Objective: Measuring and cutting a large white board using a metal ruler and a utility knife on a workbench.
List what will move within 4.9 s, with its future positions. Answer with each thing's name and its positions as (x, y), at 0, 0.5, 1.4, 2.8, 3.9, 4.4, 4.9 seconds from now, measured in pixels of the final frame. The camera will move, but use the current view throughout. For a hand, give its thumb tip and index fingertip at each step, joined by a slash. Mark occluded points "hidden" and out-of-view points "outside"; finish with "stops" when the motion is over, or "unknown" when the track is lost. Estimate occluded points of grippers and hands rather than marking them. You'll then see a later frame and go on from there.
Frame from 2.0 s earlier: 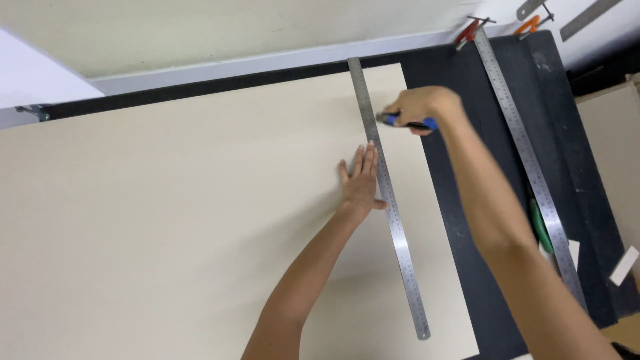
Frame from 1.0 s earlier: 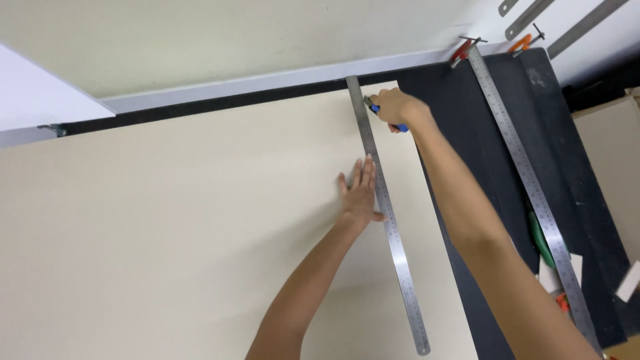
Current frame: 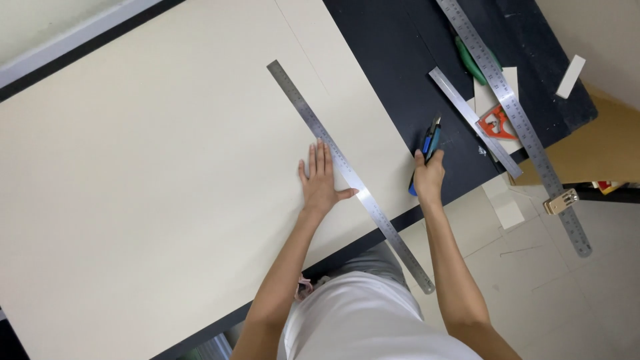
blue and black utility knife: (427, 150) (400, 134) (387, 185) (392, 191) (330, 104) (402, 211) (316, 91)
medium steel ruler: (350, 177) (334, 149) (336, 148) (335, 124) (344, 141) (350, 146) (345, 145)
left hand: (358, 193)/(328, 147) (347, 171)/(315, 125) (349, 171)/(317, 124) (356, 163)/(326, 114) (354, 166)/(326, 113) stops
right hand: (419, 152)/(439, 150) (396, 151)/(405, 141) (395, 207)/(386, 183) (403, 213)/(387, 185) (348, 123)/(330, 96) (422, 230)/(405, 202) (327, 101)/(316, 77)

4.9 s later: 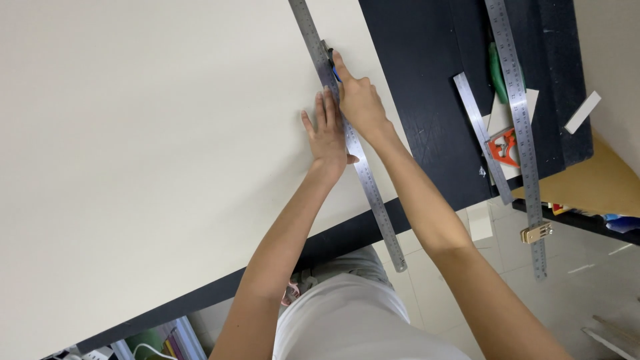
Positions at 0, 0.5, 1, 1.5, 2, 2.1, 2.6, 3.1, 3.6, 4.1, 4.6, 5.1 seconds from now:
blue and black utility knife: (333, 68) (386, 199) (349, 66) (338, 78) (399, 228) (409, 224) (320, 45) (371, 168) (419, 100) (475, 144) outside outside
long white board strip: hidden hidden hidden hidden hidden hidden hidden hidden (360, 70) (383, 84) (603, 301) (413, 292)
left hand: (352, 161)/(338, 97) (355, 160)/(335, 95) (353, 163)/(336, 99) (354, 160)/(336, 96) (354, 162)/(337, 94) (353, 161)/(336, 95) (355, 164)/(334, 102) (356, 160)/(336, 101) (353, 164)/(332, 103) (356, 163)/(328, 108) (345, 156)/(333, 124) (350, 161)/(339, 128)
right hand: (343, 83)/(336, 51) (413, 232)/(387, 191) (357, 85)/(352, 49) (352, 92)/(338, 63) (433, 259)/(403, 223) (420, 233)/(403, 209) (332, 64)/(322, 33) (381, 188)/(369, 161) (403, 122)/(423, 115) (448, 160)/(465, 155) outside (389, 344)/(393, 350)

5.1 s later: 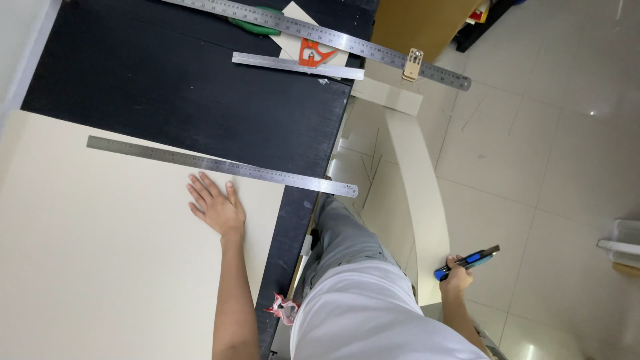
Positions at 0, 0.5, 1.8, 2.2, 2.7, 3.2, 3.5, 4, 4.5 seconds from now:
blue and black utility knife: (467, 262) (474, 274) (426, 114) (388, 132) (391, 155) (317, 178) (328, 196) (341, 168) (333, 142)
medium steel ruler: (224, 167) (224, 167) (224, 167) (224, 167) (224, 167) (218, 170) (226, 185) (247, 146) (240, 124)
large white board: (120, 255) (120, 255) (120, 255) (120, 255) (120, 255) (129, 312) (140, 306) (182, 330) outside
long white board strip: (424, 200) (407, 211) (365, 122) hidden hidden hidden hidden hidden hidden
left hand: (230, 183)/(202, 175) (227, 179)/(202, 173) (226, 177)/(201, 169) (223, 184)/(201, 175) (194, 320)/(172, 331) outside outside unknown
right hand: (448, 255)/(458, 256) (455, 272)/(463, 267) (414, 118)/(426, 113) (385, 125)/(377, 124) (381, 156)/(384, 157) (323, 192)/(335, 171) (337, 206)/(345, 188) (344, 178)/(350, 161) (335, 155)/(337, 137)

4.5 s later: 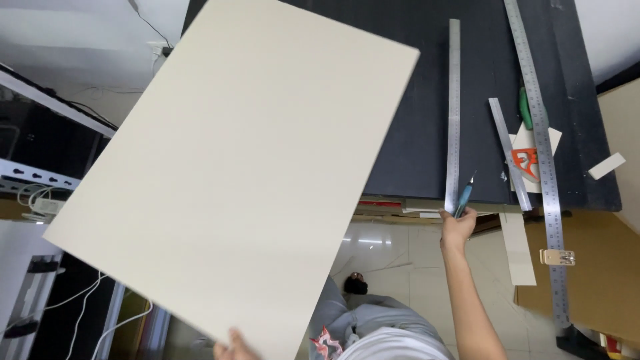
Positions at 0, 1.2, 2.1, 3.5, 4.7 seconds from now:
blue and black utility knife: (463, 200) (563, 204) (448, 196) (524, 138) (524, 138)
medium steel ruler: (453, 117) (465, 125) stops
large white board: (245, 165) (280, 120) stops
long wide steel ruler: hidden (536, 142) (353, 172) (312, 140) (316, 141)
brass ruler stop: (557, 257) (558, 259) (485, 221) (438, 173) (441, 175)
green-handled pliers: (526, 107) (526, 107) (526, 107) (526, 107) (514, 113)
left hand: (243, 322)/(244, 325) (338, 269)/(341, 266) (299, 230)/(306, 228) (375, 164)/(371, 148) (378, 167)/(374, 149)
right hand: (443, 209)/(461, 207) (539, 214)/(553, 217) (439, 214)/(440, 204) (436, 159)/(445, 167) (501, 129)/(505, 126)

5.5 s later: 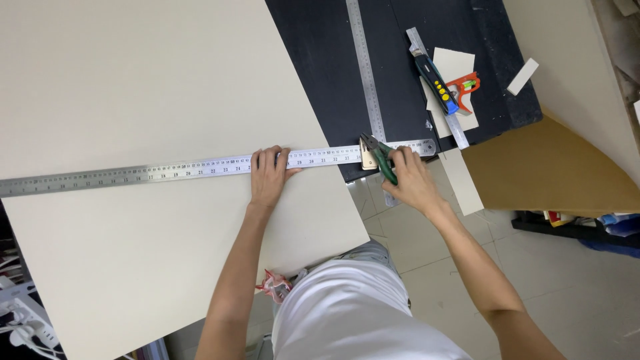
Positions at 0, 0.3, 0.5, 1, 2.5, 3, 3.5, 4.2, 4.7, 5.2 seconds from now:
long wide steel ruler: (215, 168) (210, 181) (211, 198) (209, 198) (228, 190) (238, 192) (239, 193) (283, 188) (315, 189) (324, 201)
brass ruler stop: (368, 153) (367, 180) (364, 210) (348, 209) (379, 192) (388, 195) (391, 194) (370, 183) (407, 174) (418, 177)
green-handled pliers: (380, 158) (395, 180) (387, 193) (407, 165) (403, 116) stops
left hand: (300, 169)/(287, 148) (292, 194)/(282, 170) (286, 216)/(278, 193) (272, 214)/(262, 192) (298, 201)/(288, 178) (302, 205)/(292, 181) (303, 203)/(292, 180) (355, 199)/(348, 167) (271, 211)/(268, 180) (286, 225)/(279, 197)
right hand: (385, 181)/(390, 157) (407, 194)/(390, 169) (412, 199)/(397, 191) (412, 176)/(427, 171) (380, 185)/(371, 173) (383, 187)/(381, 171) (413, 213)/(408, 207) (366, 195)/(380, 166) (397, 185)/(421, 154) (413, 197)/(433, 150)

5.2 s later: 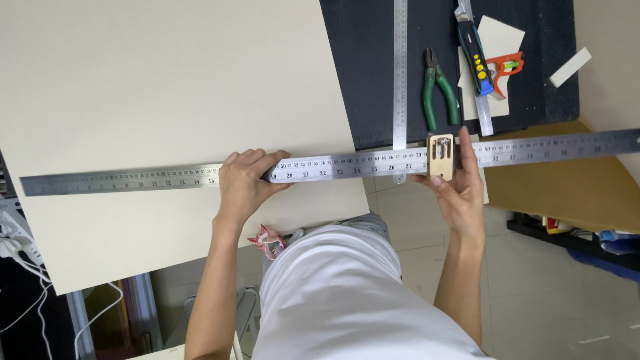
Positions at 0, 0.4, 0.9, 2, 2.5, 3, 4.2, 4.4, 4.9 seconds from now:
long wide steel ruler: (335, 166) (342, 170) (328, 170) (322, 171) (327, 172) (327, 173) (321, 189) stops
brass ruler stop: (441, 157) (407, 167) (403, 159) (397, 163) (411, 162) (416, 163) (403, 183) stops
left hand: (290, 185)/(287, 154) (296, 189)/(295, 161) (312, 188)/(311, 158) (304, 192)/(303, 161) (310, 190)/(309, 159) (309, 193)/(308, 159) (326, 201)/(306, 172) (325, 204)/(306, 173) (320, 196)/(307, 172)
right hand: (431, 177)/(464, 130) (442, 189)/(463, 157) (392, 180)/(414, 142) (399, 166)/(395, 169) (406, 180)/(400, 173) (410, 201)/(436, 137) (400, 217)/(411, 151) stops

